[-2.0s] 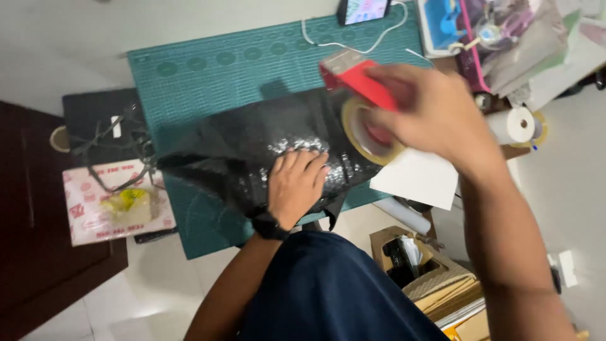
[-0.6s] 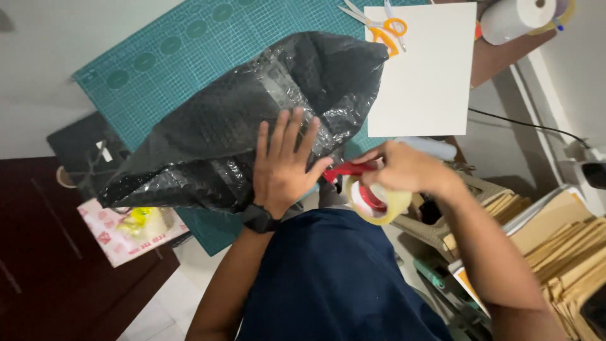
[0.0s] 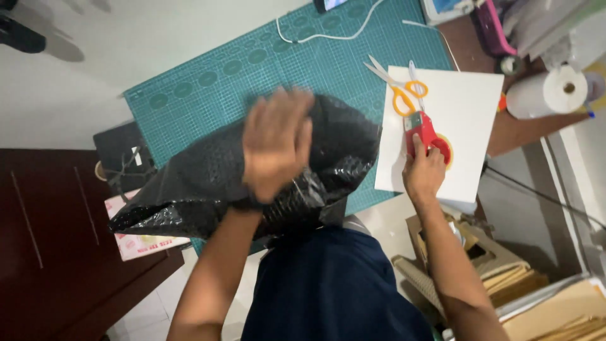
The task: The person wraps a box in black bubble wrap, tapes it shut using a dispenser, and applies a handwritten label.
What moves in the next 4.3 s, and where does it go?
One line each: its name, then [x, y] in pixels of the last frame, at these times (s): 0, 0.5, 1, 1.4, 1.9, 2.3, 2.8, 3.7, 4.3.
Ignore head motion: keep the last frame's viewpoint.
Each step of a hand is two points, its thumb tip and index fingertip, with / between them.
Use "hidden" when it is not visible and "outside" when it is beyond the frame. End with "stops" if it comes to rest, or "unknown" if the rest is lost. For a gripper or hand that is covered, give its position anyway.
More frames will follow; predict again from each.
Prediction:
red packing tape dispenser: [426, 142] [417, 147] [417, 147] [417, 147] [411, 134] [415, 143] [260, 133] [327, 252] [327, 279]
left hand: [308, 117]/[309, 93] [322, 134]/[370, 96] [286, 162]/[294, 156] [271, 170]/[285, 161] [283, 198]/[281, 164] [282, 204]/[280, 174] [278, 233]/[270, 183] [282, 226]/[277, 185] [296, 243]/[302, 216]
right hand: [410, 156]/[417, 135] [359, 143]/[372, 118] [299, 179]/[303, 149] [296, 189]/[290, 164] [395, 138]/[421, 130] [425, 150]/[434, 130] [244, 126]/[253, 105] [318, 285]/[324, 253] [329, 310]/[327, 281]

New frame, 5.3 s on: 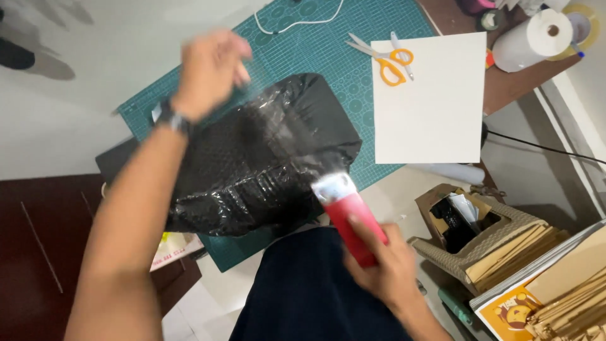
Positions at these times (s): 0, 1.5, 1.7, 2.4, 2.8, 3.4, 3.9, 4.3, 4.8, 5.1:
red packing tape dispenser: [350, 218] [372, 217] [377, 221] [380, 228] [368, 226] [356, 230] [352, 238] [362, 233] [380, 229] [378, 229]
left hand: [241, 43]/[250, 56] [340, 139]/[333, 94] [338, 177]/[348, 136] [352, 184]/[357, 184] [339, 190]/[335, 215] [315, 219]/[328, 220] [314, 229]/[325, 229] [313, 216]/[326, 211] [330, 232]/[334, 236] [327, 220]/[329, 232]
right hand: [347, 250]/[355, 219] [358, 220]/[357, 207] [371, 233]/[370, 209] [378, 247]/[387, 227] [375, 245]/[375, 233] [364, 256]/[365, 242] [363, 271]/[360, 256] [366, 264]/[366, 255] [394, 245]/[379, 264] [390, 244]/[378, 262]

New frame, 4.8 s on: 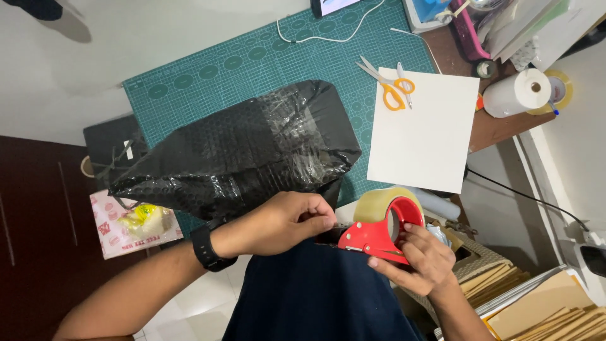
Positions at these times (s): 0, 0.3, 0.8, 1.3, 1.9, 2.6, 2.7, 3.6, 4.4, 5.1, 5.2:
red packing tape dispenser: [377, 227] [376, 227] [382, 227] [389, 231] [366, 219] [360, 221] [356, 211] [359, 215] [393, 160] [401, 148] [401, 148]
left hand: [332, 221]/[334, 227] [330, 210]/[329, 222] [322, 204]/[319, 207] [333, 224]/[345, 221] [332, 200]/[326, 212] [285, 45]/[284, 56] [299, 44]/[299, 56] [340, 81]/[330, 58] [313, 83]/[297, 94] [141, 146]/[177, 151] [149, 186]/[186, 183]
right hand: [387, 246]/[372, 261] [383, 244]/[371, 259] [381, 243]/[375, 256] [376, 256]/[378, 263] [366, 243]/[369, 240] [353, 248]/[367, 221] [350, 237]/[363, 208] [367, 243]/[366, 209] [388, 174]/[397, 157] [356, 126]/[340, 125] [343, 83]/[336, 89]

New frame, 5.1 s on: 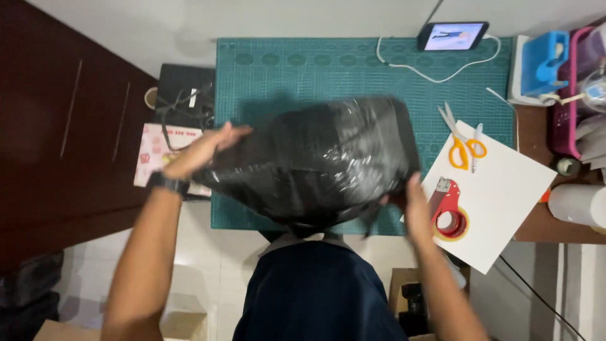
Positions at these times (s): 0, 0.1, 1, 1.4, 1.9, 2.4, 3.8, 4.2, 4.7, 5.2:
box wrapped in black bubble wrap: [317, 161] [325, 155] [331, 133] [337, 125] [341, 118] [335, 137] [299, 155] [300, 149] [320, 146] [319, 137]
red packing tape dispenser: [448, 211] [448, 211] [448, 211] [448, 211] [448, 211] [448, 211] [276, 103] [298, 152] [344, 232] [358, 259]
left hand: [228, 116]/[251, 130] [218, 153]/[245, 161] [321, 189]/[318, 178] [320, 151]/[313, 149] [314, 125]/[304, 130] [308, 128]/[308, 106] [279, 155]/[284, 135] [285, 155]/[283, 135] [289, 162]/[284, 141] [336, 221]/[340, 213]
right hand: [421, 175]/[402, 165] [428, 130]/[414, 130] [331, 201]/[349, 172] [329, 155]/[342, 155] [347, 134]/[356, 134] [353, 180]/[380, 172] [252, 92]/[260, 85] [270, 151]/[293, 150] [329, 241]/[338, 220] [365, 296]/[360, 250]

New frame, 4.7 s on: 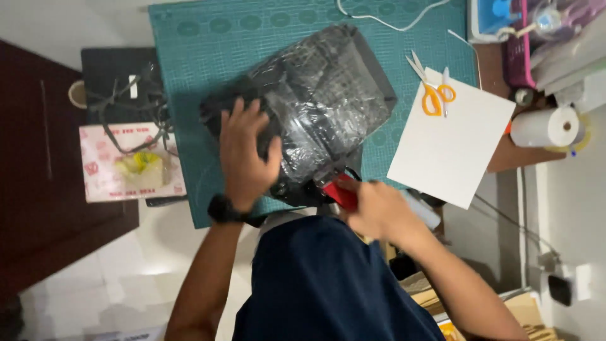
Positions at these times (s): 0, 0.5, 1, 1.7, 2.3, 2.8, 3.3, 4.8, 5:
red packing tape dispenser: [348, 199] [367, 222] [308, 206] [329, 198] [344, 233] [284, 220] [315, 217] [357, 209] [370, 207]
left hand: [276, 137]/[268, 114] [336, 189]/[335, 180] [276, 151]/[285, 153] [242, 31]/[241, 9] [305, 198]/[308, 167] [249, 165]/[253, 163] [222, 89]/[212, 77] [257, 52]/[262, 57] [248, 33]/[257, 38]
right hand: [338, 212]/[338, 188] [380, 255]/[366, 212] [317, 244]/[314, 202] [333, 223]/[327, 190] [350, 270]/[350, 228] [292, 255]/[289, 218] [315, 252]/[316, 218] [356, 240]/[365, 206] [370, 236]/[375, 202]

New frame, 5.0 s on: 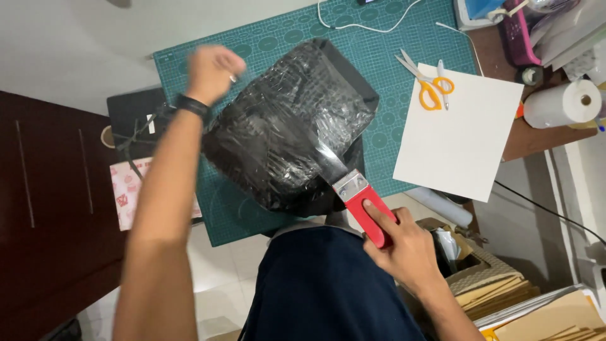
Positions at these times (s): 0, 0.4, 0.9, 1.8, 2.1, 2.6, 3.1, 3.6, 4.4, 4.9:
box wrapped in black bubble wrap: [292, 126] [300, 120] [305, 113] [290, 124] [287, 131] [304, 137] [317, 135] [329, 118] [316, 108] [312, 100]
red packing tape dispenser: [365, 208] [368, 190] [398, 160] [456, 142] stops
left hand: [235, 63]/[242, 65] [261, 55]/[250, 42] [288, 67]/[270, 68] [188, 140]/[186, 129] [192, 164]/[206, 152] [172, 180]/[185, 145] [199, 160]/[207, 129] [246, 122]/[236, 97] [306, 173]/[280, 166] [337, 154]/[339, 157]
right hand: [369, 237]/[369, 203] [365, 202]/[361, 186] [406, 170]/[401, 164] [401, 116]/[401, 107] [350, 69]/[338, 76] [383, 63]/[372, 60] [410, 68]/[381, 64] [398, 88]/[399, 55] [403, 128]/[429, 120] [403, 73]/[431, 56]

